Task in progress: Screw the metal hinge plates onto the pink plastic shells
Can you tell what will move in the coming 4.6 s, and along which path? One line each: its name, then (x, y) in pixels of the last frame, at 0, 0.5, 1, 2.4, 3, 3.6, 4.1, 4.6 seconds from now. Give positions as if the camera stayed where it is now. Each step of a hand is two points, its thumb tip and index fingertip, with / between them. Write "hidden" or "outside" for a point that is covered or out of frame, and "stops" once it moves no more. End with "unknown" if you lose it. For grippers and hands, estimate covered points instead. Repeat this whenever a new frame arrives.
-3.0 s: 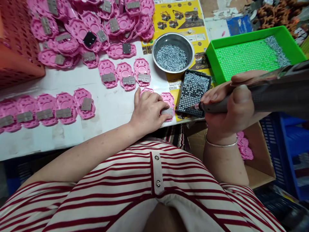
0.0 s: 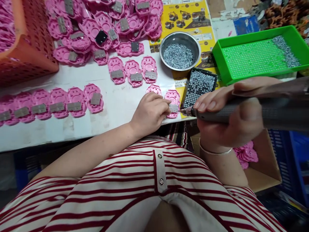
grey electric screwdriver: (258, 110) (250, 104) (255, 115) hidden (249, 93) (251, 101) (250, 105) (246, 102)
left hand: (166, 109)/(168, 113) (171, 109)/(170, 111) (175, 114)/(176, 113) (172, 111)/(172, 116) (172, 112)/(173, 114) (174, 113)/(174, 112) stops
right hand: (245, 101)/(229, 100) (225, 98)/(216, 95) unknown

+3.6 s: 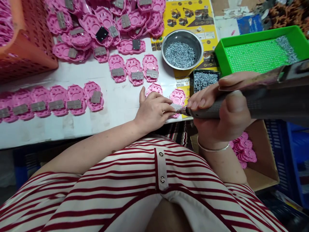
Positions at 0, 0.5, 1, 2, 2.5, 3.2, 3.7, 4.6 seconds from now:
grey electric screwdriver: (256, 103) (255, 107) (250, 104) (242, 93) (271, 106) (307, 115) (287, 107) (287, 112)
left hand: (175, 112)/(175, 112) (175, 111)/(175, 112) (176, 112)/(175, 110) (172, 112)/(177, 86) (172, 112)/(174, 86) (188, 109)/(188, 111) (177, 112)/(180, 102) (177, 110)/(177, 105)
right hand: (226, 98)/(221, 81) (238, 96)/(216, 105) (230, 96)/(219, 89) (204, 95)/(198, 80) (271, 87)/(266, 80) (279, 97)/(278, 87) (244, 101)/(247, 82) (266, 102)/(251, 97)

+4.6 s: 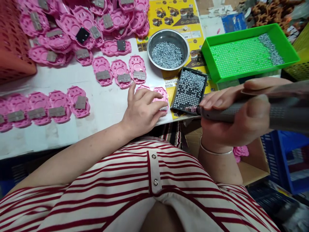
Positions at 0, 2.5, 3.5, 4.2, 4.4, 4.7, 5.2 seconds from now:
grey electric screwdriver: (263, 111) (209, 67) hidden (215, 107) (213, 105) (209, 103) (221, 104)
left hand: (167, 111)/(167, 105) (161, 114)/(164, 115) (157, 113)/(155, 114) (144, 100)/(151, 92) (146, 104)/(152, 95) (152, 102)/(144, 94) (143, 101)/(144, 99)
right hand: (244, 101)/(231, 96) (163, 71)/(161, 61) unknown

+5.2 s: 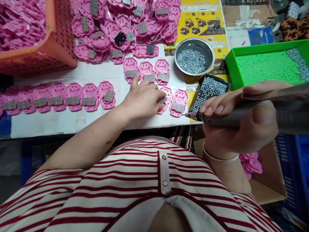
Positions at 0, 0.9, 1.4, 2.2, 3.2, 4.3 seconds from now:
grey electric screwdriver: (261, 113) (267, 112) (270, 111) (272, 111) (270, 113) (247, 102)
pink plastic shell with hinge plate: (164, 100) (164, 107) (165, 105) (165, 105) (161, 105) (160, 105)
left hand: (162, 103)/(162, 102) (160, 107)/(171, 108) (164, 105)/(165, 102) (161, 105)/(169, 104) (157, 109)/(168, 96) (162, 109)/(160, 106)
right hand: (251, 107)/(241, 96) (251, 107)/(245, 93) (242, 105)/(243, 87) (248, 96)/(242, 84) (244, 102)/(244, 88) (224, 94)/(219, 81)

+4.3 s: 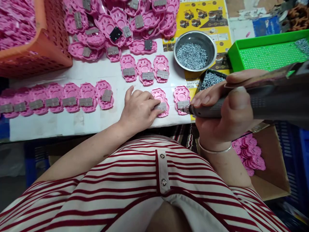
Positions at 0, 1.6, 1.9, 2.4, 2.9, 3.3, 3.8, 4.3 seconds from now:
grey electric screwdriver: (256, 100) (238, 77) (236, 70) (236, 65) (251, 77) (297, 109) outside (298, 102)
pink plastic shell with hinge plate: (182, 101) (182, 101) (182, 101) (182, 101) (182, 101) (182, 101) (183, 93) (182, 91)
left hand: (162, 108)/(160, 105) (168, 109)/(166, 109) (167, 110)/(165, 109) (167, 109)/(164, 109) (167, 110)/(165, 107) (173, 111)/(173, 101) (175, 107)/(175, 95) (166, 113)/(163, 108)
right hand: (229, 91)/(224, 76) (203, 81)/(199, 65) (193, 71)/(195, 62) (187, 72)/(188, 65) (213, 71)/(206, 59) outside (276, 102)/(281, 83) (257, 97)/(257, 80)

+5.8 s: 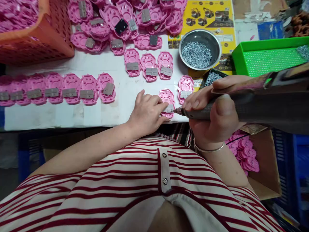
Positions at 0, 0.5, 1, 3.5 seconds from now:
grey electric screwdriver: (251, 106) (248, 97) (246, 88) (255, 98)

